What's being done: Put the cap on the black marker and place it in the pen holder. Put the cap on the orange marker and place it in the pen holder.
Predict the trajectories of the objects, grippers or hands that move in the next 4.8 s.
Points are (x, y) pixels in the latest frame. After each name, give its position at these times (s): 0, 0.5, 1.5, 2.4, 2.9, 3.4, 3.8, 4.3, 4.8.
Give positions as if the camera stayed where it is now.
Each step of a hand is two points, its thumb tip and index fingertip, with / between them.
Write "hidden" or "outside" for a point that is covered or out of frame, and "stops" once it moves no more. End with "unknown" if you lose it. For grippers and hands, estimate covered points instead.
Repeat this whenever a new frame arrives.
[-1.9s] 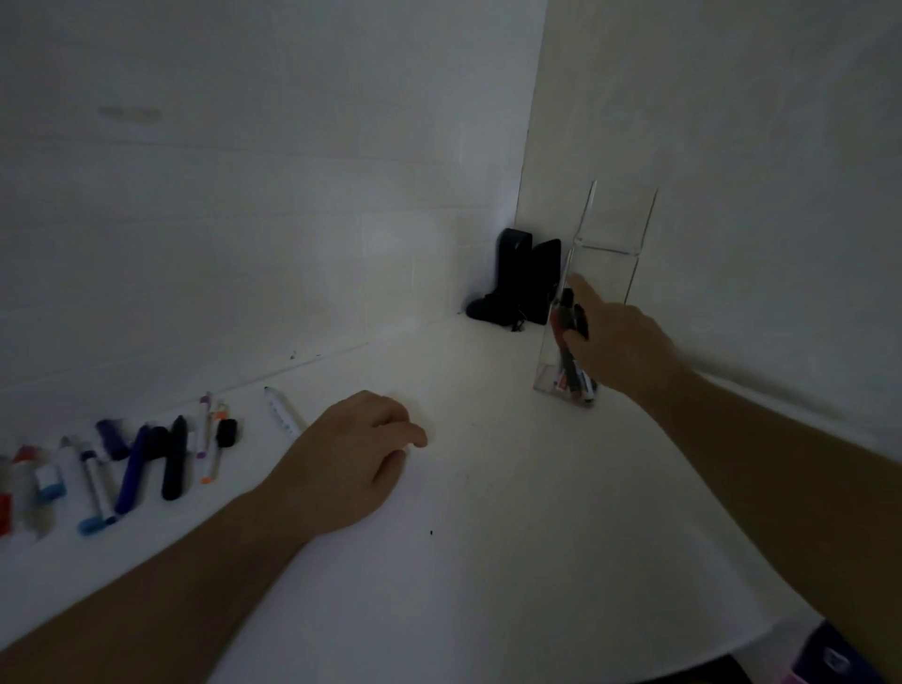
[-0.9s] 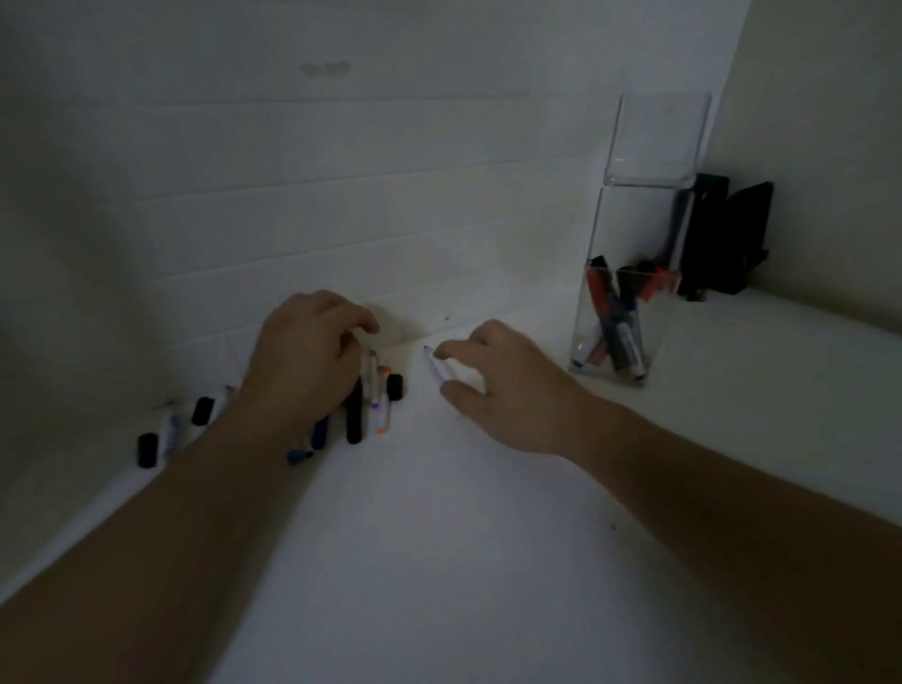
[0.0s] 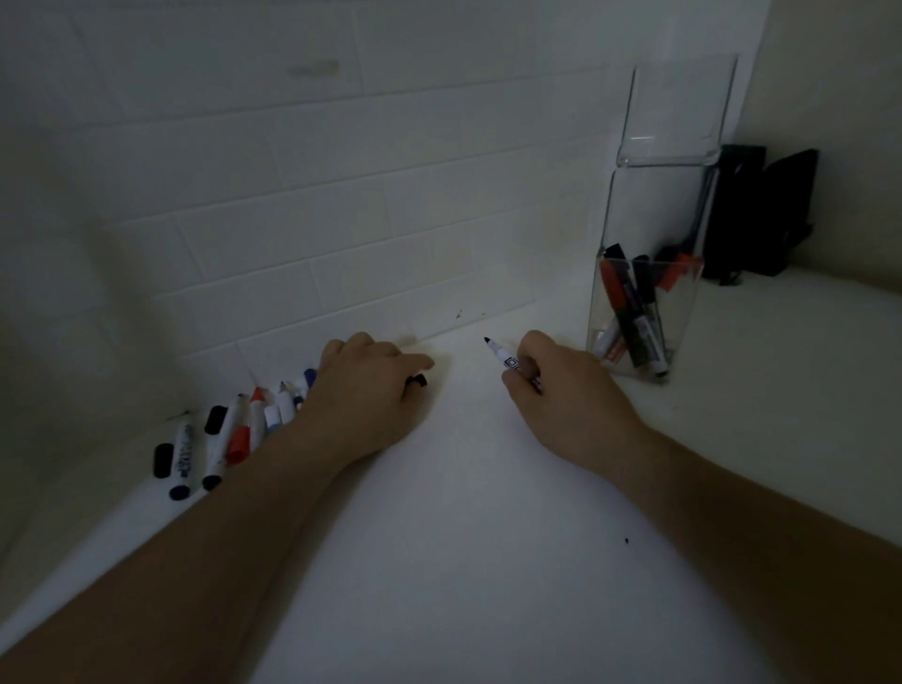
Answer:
white marker with black tip: (512, 362) (509, 360) (500, 368) (491, 382) (496, 384) (629, 139) (628, 263) (638, 324) (640, 329)
wide black marker cap: (417, 379) (412, 350) (419, 357) (453, 377) (465, 377) (612, 96) (613, 208) (616, 277) (615, 280)
left hand: (413, 377)/(431, 359) (401, 355)/(425, 346) (417, 364)/(433, 334) (461, 380)/(453, 381) (468, 380)/(467, 378) (511, 419)/(526, 380) (521, 433)/(534, 428) (514, 437)/(529, 437) (336, 326)/(358, 329)
right hand: (512, 369)/(537, 379) (503, 355)/(508, 368) (496, 367)/(487, 352) (485, 378)/(486, 375) (485, 379)/(467, 358) (625, 140)/(624, 125) (617, 226)/(604, 178) (640, 254)/(615, 258) (424, 403)/(406, 383)

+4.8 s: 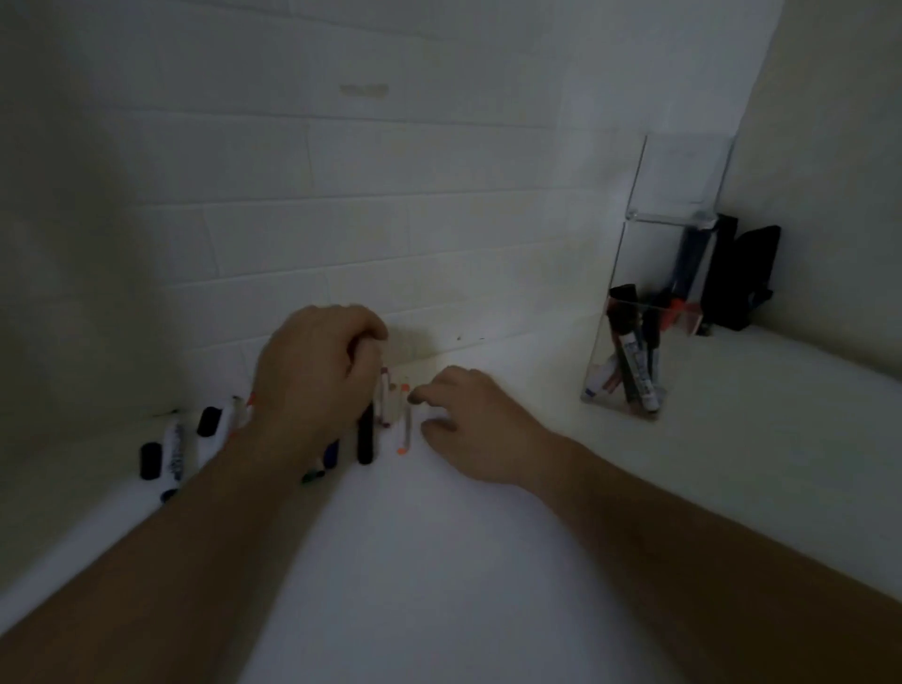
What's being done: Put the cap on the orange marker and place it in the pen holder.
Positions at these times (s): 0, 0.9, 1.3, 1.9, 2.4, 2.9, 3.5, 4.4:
thin white and orange marker: (403, 419) (535, 392) (551, 382) (545, 392) (546, 402) (531, 408) (540, 369) (668, 347)
small white cap with orange end: (393, 398) hidden hidden (468, 376) (482, 384) (492, 399) (517, 361) (668, 313)
left hand: (364, 336)/(380, 341) (395, 368)/(393, 373) (429, 377)/(415, 383) (471, 370)/(475, 372) (473, 386)/(487, 384) (483, 395)/(485, 402) (510, 376)/(509, 356) (558, 446)/(569, 443)
right hand: (433, 420)/(412, 399) (532, 414)/(513, 356) (542, 406)/(518, 364) (517, 383)/(514, 392) (511, 394)/(506, 399) (506, 395)/(520, 420) (535, 365)/(516, 339) (688, 287)/(665, 292)

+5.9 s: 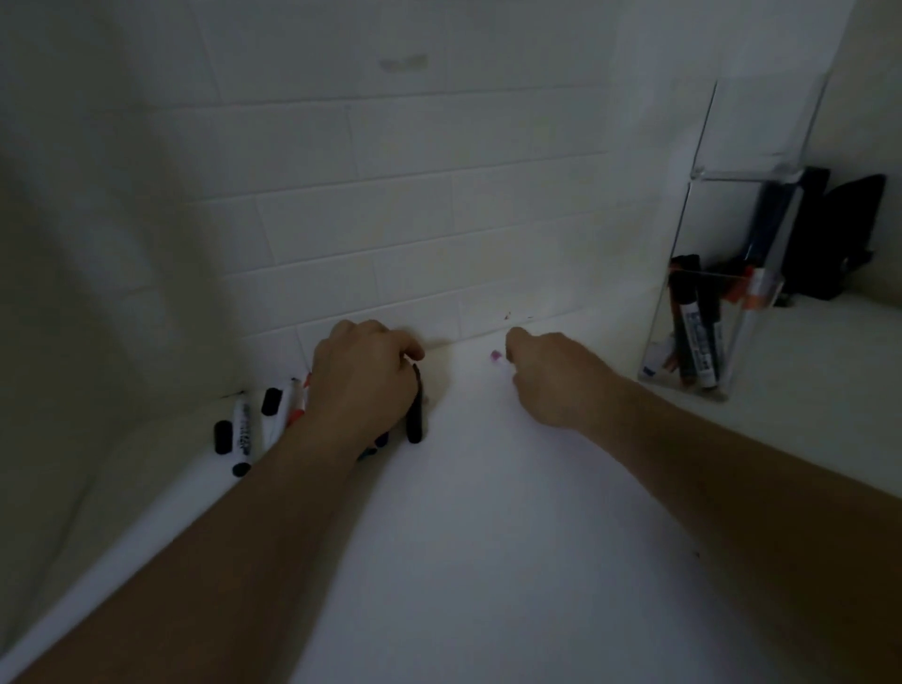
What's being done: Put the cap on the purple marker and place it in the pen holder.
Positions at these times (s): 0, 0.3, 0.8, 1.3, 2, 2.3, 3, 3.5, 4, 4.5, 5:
thin white and purple marker: (503, 358) (539, 338) (537, 346) (535, 347) (515, 359) (512, 379) (511, 386) (548, 315) (736, 254) (726, 332) (726, 332)
small white cap with purple end: hidden hidden hidden hidden (450, 364) (453, 366) (470, 381) (527, 308) (738, 210) (726, 290) (726, 290)
left hand: (396, 359)/(419, 352) (432, 373)/(428, 360) (439, 393)/(437, 373) (445, 378)/(459, 355) (455, 365)/(455, 357) (458, 365)/(464, 355) (471, 387)/(481, 376) (499, 367)/(488, 324) (553, 454)/(562, 449) (559, 457)/(567, 463) (346, 308)/(362, 313)
right hand: (520, 367)/(518, 354) (556, 359)/(535, 373) (541, 372)/(544, 395) (541, 371)/(536, 397) (527, 369)/(509, 347) (511, 377)/(507, 377) (499, 376)/(501, 390) (541, 313)/(535, 317) (729, 240)/(719, 190) (751, 275)/(731, 242) (407, 423)/(393, 399)

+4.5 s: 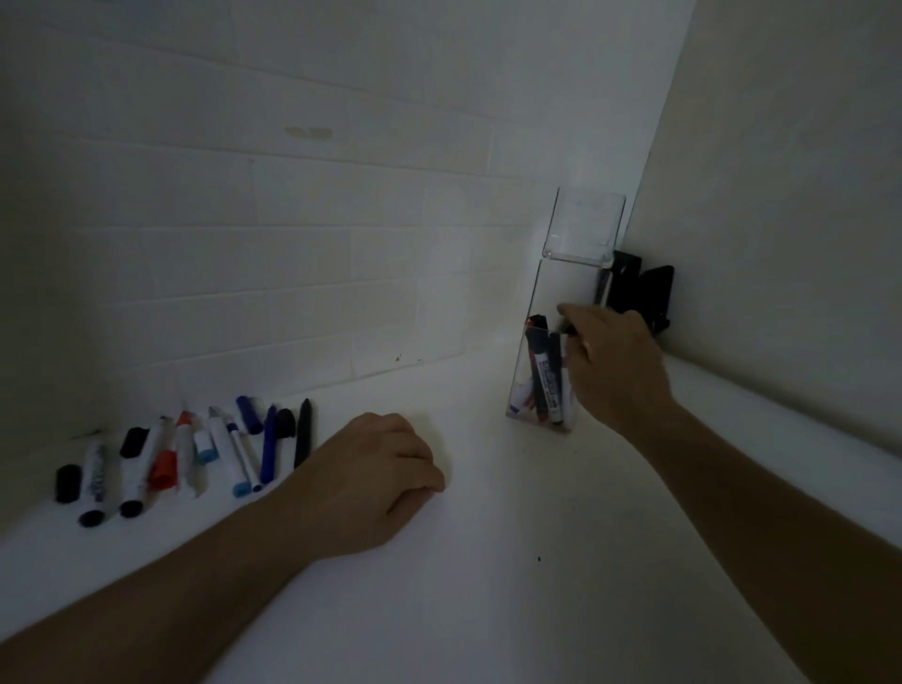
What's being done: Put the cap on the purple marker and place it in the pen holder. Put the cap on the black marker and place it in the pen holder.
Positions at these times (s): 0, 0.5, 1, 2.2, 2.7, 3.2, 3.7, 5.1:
slim all-black marker: (303, 433) (303, 433) (391, 406) (387, 402) (381, 414) (387, 416) (387, 413) hidden
slim black marker cap: (285, 423) (285, 423) (279, 414) (324, 384) (343, 408) (344, 402) (366, 408) hidden
left hand: (433, 483)/(441, 489) (235, 345)/(252, 350) (293, 407)/(288, 390) (318, 387)/(335, 374) (342, 403)/(350, 413) (349, 400)/(356, 410) (369, 409)/(375, 399) (359, 402)/(376, 402)
right hand: (579, 334)/(567, 308) (292, 459)/(279, 435) (382, 424)/(403, 424) (385, 405)/(377, 393) (373, 415)/(372, 414) (369, 413)/(392, 430) (385, 413)/(374, 393) (467, 366)/(443, 349)

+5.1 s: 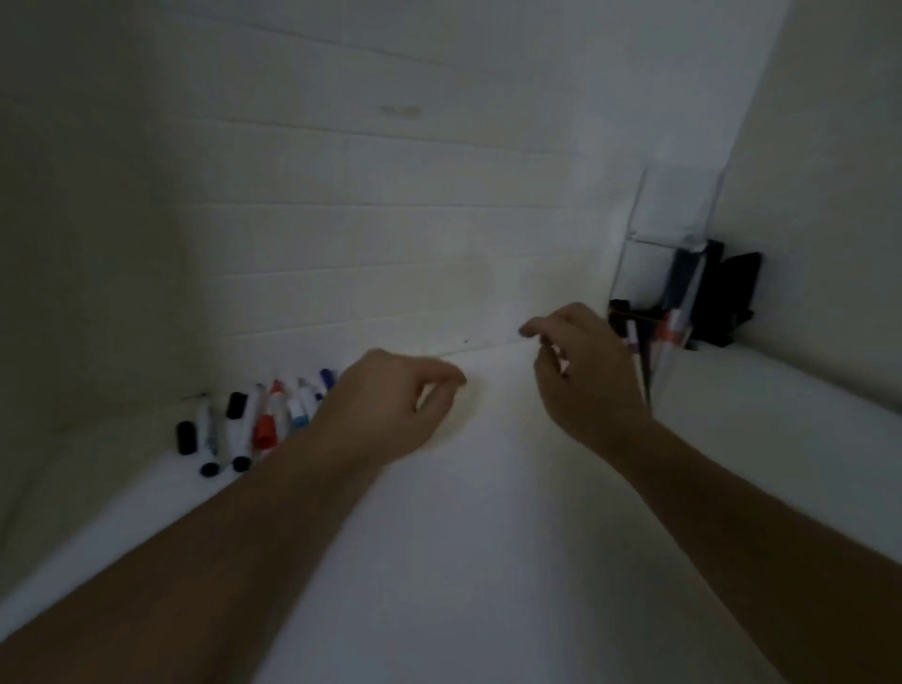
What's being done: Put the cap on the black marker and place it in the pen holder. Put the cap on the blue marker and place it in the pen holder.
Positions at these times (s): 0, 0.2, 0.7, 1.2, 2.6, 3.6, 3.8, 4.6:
slim all-blue marker: (377, 413) (377, 413) (437, 389) (441, 382) (445, 398) (461, 400) (470, 387) (662, 333)
dark blue marker cap: (328, 378) (328, 378) (328, 378) (346, 389) (392, 378) (441, 387) (440, 377) (665, 278)
left hand: (450, 378)/(463, 379) (322, 305)/(341, 299) (315, 378)/(348, 356) (332, 383)/(356, 387) (386, 385)/(401, 373) (440, 385)/(440, 391) (435, 383)/(447, 350) (494, 457)/(531, 441)
right hand: (551, 348)/(527, 330) (401, 405)/(389, 380) (455, 402)/(444, 401) (465, 397)/(446, 396) (447, 399)/(433, 391) (432, 402)/(447, 386) (460, 385)/(450, 345) (674, 293)/(661, 256)

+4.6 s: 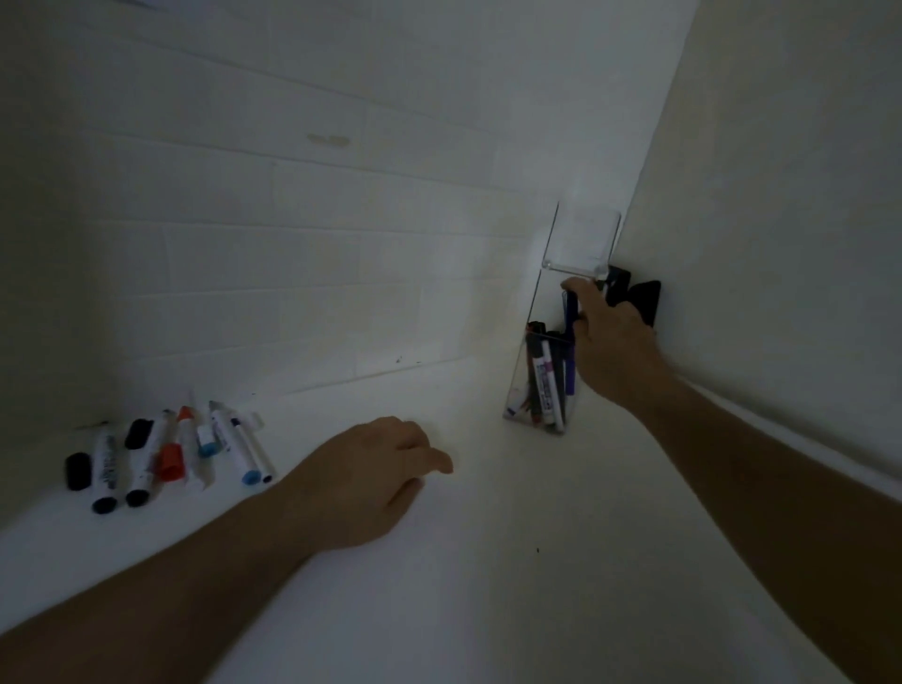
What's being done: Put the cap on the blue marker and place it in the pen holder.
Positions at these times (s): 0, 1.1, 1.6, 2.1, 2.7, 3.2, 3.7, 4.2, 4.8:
slim all-blue marker: (569, 353) (564, 380) stops
dark blue marker cap: (571, 303) (568, 344) stops
thin white and blue marker: (251, 448) (251, 448) (251, 448) (351, 452) (386, 412) (387, 392) (383, 396) (381, 404) (378, 409)
small white cap with blue end: (257, 420) (257, 420) (257, 420) (257, 420) (291, 399) (318, 383) (318, 373) (332, 394) (338, 401)
left hand: (417, 474)/(453, 456) (230, 332)/(249, 325) (222, 367)/(250, 361) (255, 383)/(277, 375) (307, 399)/(308, 398) (325, 384)/(321, 378) (310, 380)/(316, 378) (325, 394)/(332, 393) (335, 401)/(342, 408)
right hand: (579, 316)/(567, 284) (326, 432)/(310, 411) (259, 441)/(256, 448) (335, 457)/(376, 466) (379, 413)/(408, 428) (384, 391)/(403, 406) (376, 394)/(369, 389) (377, 406)/(367, 397) (371, 407)/(369, 415)

